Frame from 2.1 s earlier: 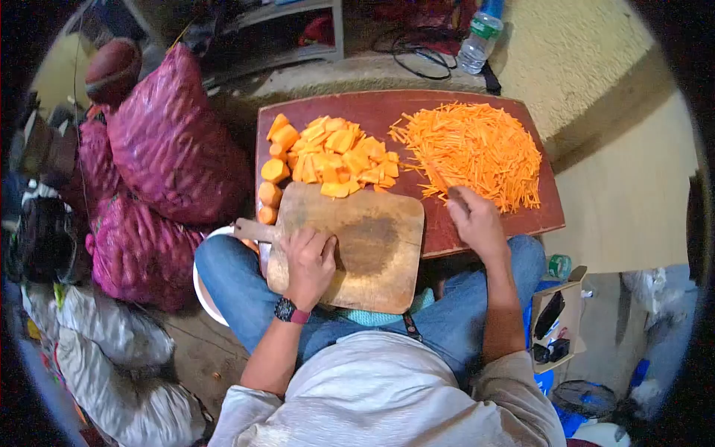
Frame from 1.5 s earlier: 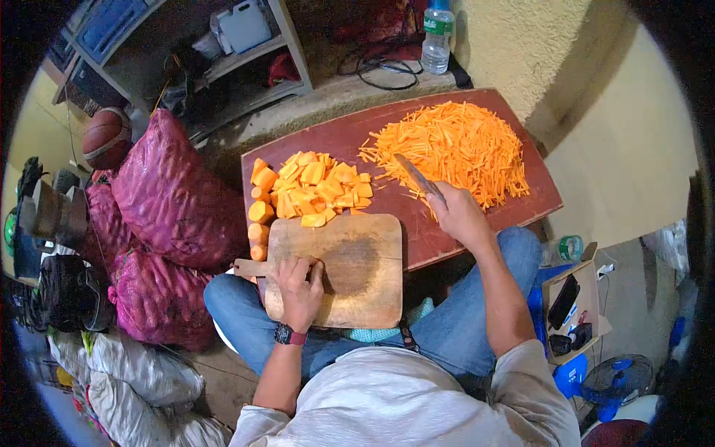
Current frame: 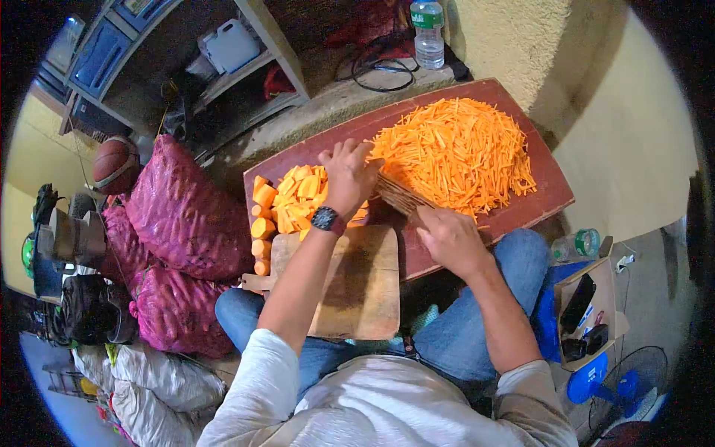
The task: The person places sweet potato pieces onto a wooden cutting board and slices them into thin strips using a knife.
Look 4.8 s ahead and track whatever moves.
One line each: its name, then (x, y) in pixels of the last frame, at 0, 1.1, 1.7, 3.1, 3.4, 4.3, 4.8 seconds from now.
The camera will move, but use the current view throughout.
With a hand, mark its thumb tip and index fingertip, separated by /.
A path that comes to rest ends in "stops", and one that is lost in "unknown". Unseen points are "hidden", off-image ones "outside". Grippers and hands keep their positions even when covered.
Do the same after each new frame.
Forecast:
kitchen knife: (404, 201) (398, 211) (397, 211) (356, 291) (360, 294) (357, 290) (357, 285)
left hand: (380, 165)/(372, 146) (332, 216)/(321, 194) (318, 194)/(307, 182) (337, 296)/(328, 282) (339, 296)/(331, 281) (339, 294)/(332, 275) (344, 293)/(330, 274)
right hand: (421, 233)/(420, 213) (405, 227)/(407, 209) (403, 228)/(406, 213) (367, 311)/(362, 290) (371, 316)/(367, 300) (365, 311)/(364, 295) (368, 308)/(366, 290)

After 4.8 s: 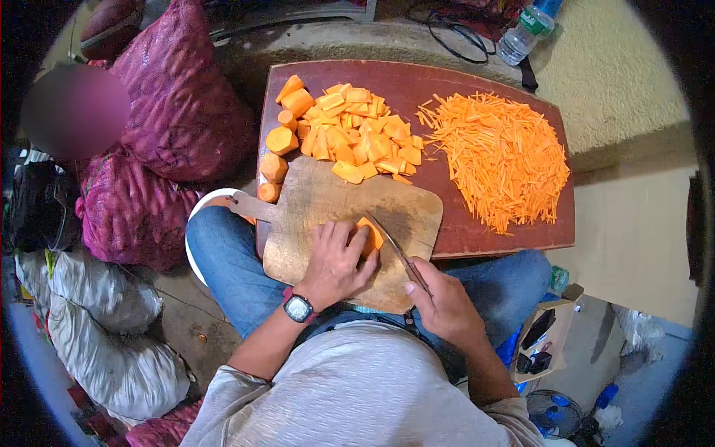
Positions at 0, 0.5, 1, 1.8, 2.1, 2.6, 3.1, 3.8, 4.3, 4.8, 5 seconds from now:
kitchen knife: (401, 255) (403, 266) (374, 277) (376, 240) (378, 245) (371, 248) (359, 238) (360, 246) (358, 250) (360, 256) (351, 244)
sweet potato slice: (370, 235) (363, 240) (312, 228) stops
sweet potato slice: hidden hidden (338, 249) (366, 239) (366, 240) (360, 241) (357, 243) (356, 245) (355, 247) stops
left hand: (372, 255)/(367, 230) (364, 276)/(359, 247) (340, 261)/(334, 238) (365, 256)/(368, 239) (363, 256)/(367, 239) (358, 259)/(363, 243) (357, 263)/(363, 245) (351, 264)/(360, 247) (350, 267)/(358, 248) stops
right hand: (410, 286)/(408, 264) (412, 295)/(413, 270) (388, 313)/(389, 288) (391, 280)/(394, 258) (393, 288)/(395, 267) (383, 287)/(385, 261) (377, 281)/(381, 260) (376, 285)/(377, 262) (375, 292)/(376, 266) (373, 299)/(373, 274) (370, 288)/(371, 266)

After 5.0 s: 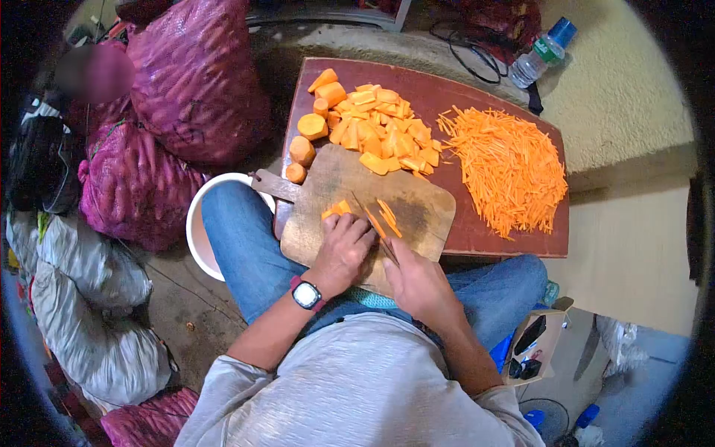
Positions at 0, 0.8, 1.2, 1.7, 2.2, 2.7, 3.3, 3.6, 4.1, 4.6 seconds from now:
kitchen knife: (377, 228) (383, 242) (387, 246) (397, 232) (451, 211) (399, 252) (382, 246) (382, 248) (368, 234) (379, 252)
sweet potato slice: (337, 210) (337, 210) (337, 210) (337, 210) (349, 221) (370, 231) (366, 238) stops
left hand: (369, 250)/(376, 232) (365, 251)/(372, 232) (367, 248)/(371, 236) (364, 242)/(365, 233) (353, 232)/(351, 210) (363, 250)/(372, 232) (358, 253)/(372, 229) (358, 254)/(371, 229) (352, 259)/(366, 236) (352, 255)/(363, 235)
right hand: (392, 271)/(393, 250) (390, 281)/(393, 260) (397, 278)/(398, 261) (404, 263)/(405, 247) (461, 229)/(459, 228) (408, 278)/(408, 260) (391, 283)/(396, 262) (392, 287)/(395, 268) (382, 281)/(386, 259) (385, 287)/(391, 269)

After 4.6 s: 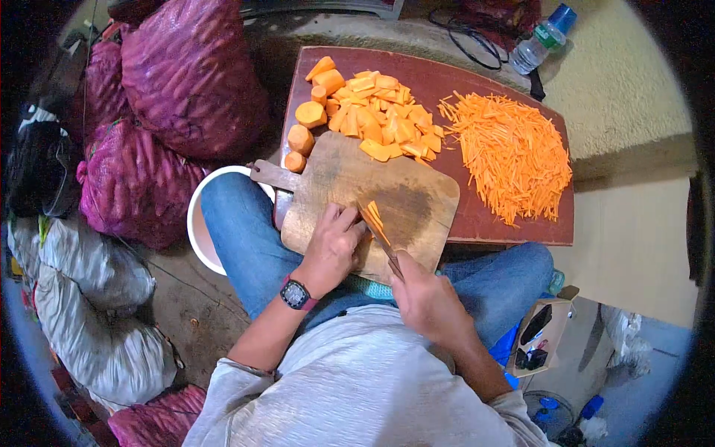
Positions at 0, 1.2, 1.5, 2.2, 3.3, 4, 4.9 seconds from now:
kitchen knife: (382, 240) (368, 232) (373, 239) (373, 239) (370, 242) (369, 241) (362, 225)
left hand: (354, 244)/(366, 223) (356, 247)/(364, 230) (355, 252)/(364, 230) (352, 249)/(363, 228) (349, 251)/(357, 229) (349, 250)/(353, 235) (346, 255)/(351, 235)
right hand: (389, 276)/(395, 257) (383, 269)/(386, 252) (387, 279)/(390, 263) (385, 278)/(388, 261) (384, 276)/(386, 258) (378, 277)/(379, 257) (376, 260)/(377, 245)

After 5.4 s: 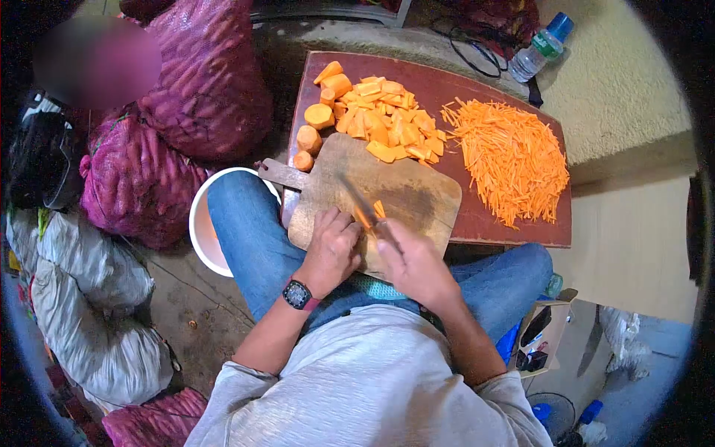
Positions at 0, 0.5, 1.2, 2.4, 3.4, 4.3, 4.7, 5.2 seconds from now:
kitchen knife: (370, 212) (374, 228) (469, 201) (495, 184) (480, 182) (437, 213) (423, 227) (408, 224)
sweet potato slice: hidden hidden hidden hidden (393, 90) (409, 211) (403, 215) (398, 217)
left hand: (354, 252)/(359, 232) (361, 226)/(357, 220) (360, 220)/(354, 221) (489, 132)/(494, 127) (395, 101)/(401, 85) (409, 231)/(413, 212) (391, 243)/(405, 220) (393, 242)/(401, 226)
right hand: (380, 245)/(378, 229) (388, 261)/(386, 243) (477, 216)/(472, 215) (495, 211)/(499, 197) (482, 210)/(486, 189) (446, 244)/(446, 218) (431, 259)/(433, 232) (421, 264)/(422, 245)

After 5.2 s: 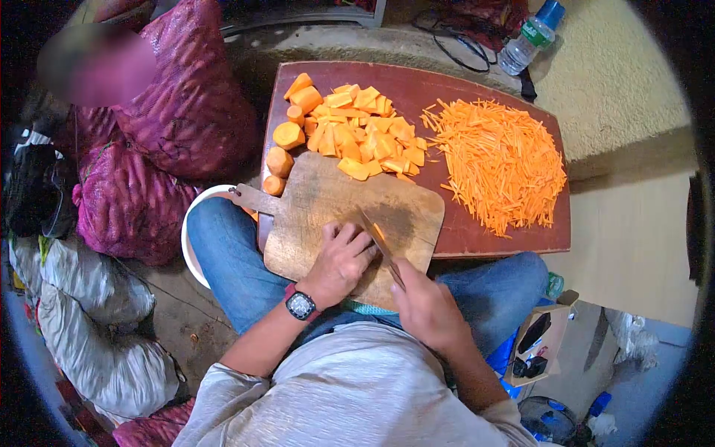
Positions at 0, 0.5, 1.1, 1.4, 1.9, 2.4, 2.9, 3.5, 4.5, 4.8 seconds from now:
kitchen knife: (382, 247) (378, 241) (384, 255) (384, 258) (378, 251) (368, 238) (380, 258) (369, 246) (367, 243) (386, 246)
bunch of sweet potato strips: hidden (380, 236) (380, 236) (380, 236) (380, 236) (380, 236) (380, 236) (380, 236) (380, 236) (372, 251)
left hand: (368, 265)/(377, 248) (367, 263)/(374, 245) (361, 262)/(372, 241) (360, 260)/(369, 239) (360, 260)/(368, 241) (361, 261)/(367, 240) (360, 260)/(364, 242) (361, 265)/(364, 243) (357, 266)/(363, 243) (348, 240)/(349, 235)
right hand: (396, 289)/(398, 268) (393, 280)/(394, 258) (398, 295)/(397, 271) (394, 293)/(394, 269) (391, 288)/(391, 269) (382, 275)/(382, 251) (389, 293)/(388, 269) (380, 277)/(380, 254) (381, 276)/(381, 258) (404, 284)/(400, 272)

